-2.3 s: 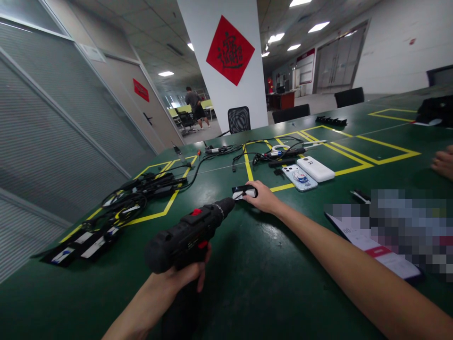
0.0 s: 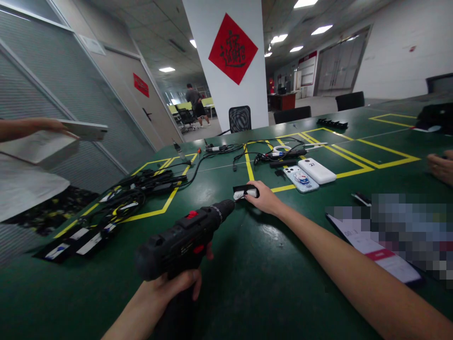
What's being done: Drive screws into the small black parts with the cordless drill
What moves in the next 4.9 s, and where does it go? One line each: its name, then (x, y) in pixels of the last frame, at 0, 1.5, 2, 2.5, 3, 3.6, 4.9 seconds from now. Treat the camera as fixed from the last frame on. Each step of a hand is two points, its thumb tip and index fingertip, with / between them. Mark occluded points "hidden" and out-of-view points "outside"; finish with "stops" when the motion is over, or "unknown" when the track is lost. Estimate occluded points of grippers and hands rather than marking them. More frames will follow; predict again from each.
left hand: (202, 263)/(209, 251) (197, 267)/(199, 238) stops
right hand: (248, 196)/(246, 185) (251, 190)/(243, 189) (247, 194)/(242, 196) (246, 194)/(247, 195) (247, 194)/(244, 195) (245, 194)/(246, 196) (245, 195)/(241, 190)

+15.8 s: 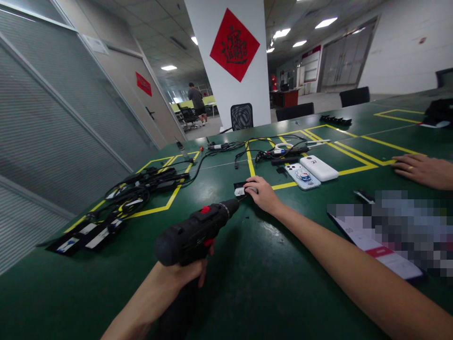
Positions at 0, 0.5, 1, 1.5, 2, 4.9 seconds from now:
black and red cordless drill: (195, 240) (196, 240) (196, 240) (195, 240) (194, 239) (256, 273)
left hand: (207, 256)/(212, 235) (208, 255)/(211, 236) (208, 256)/(211, 234) (207, 256)/(210, 237) (207, 254)/(209, 233) (233, 303)/(254, 251)

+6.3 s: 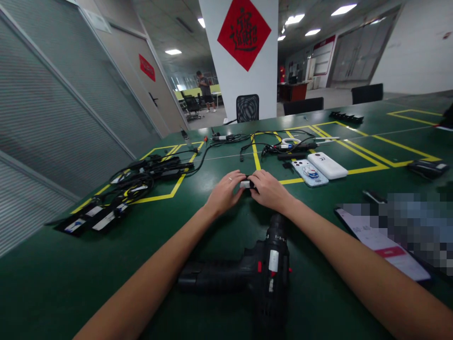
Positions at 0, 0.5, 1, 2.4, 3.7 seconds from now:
left hand: (245, 193)/(250, 183) (253, 209)/(258, 209) (255, 210)/(257, 211) (236, 237)/(237, 241) (243, 204)/(244, 203)
right hand: (254, 188)/(248, 182) (251, 189)/(244, 183) (253, 190)/(245, 185) (251, 200)/(243, 197) (248, 207)/(238, 200)

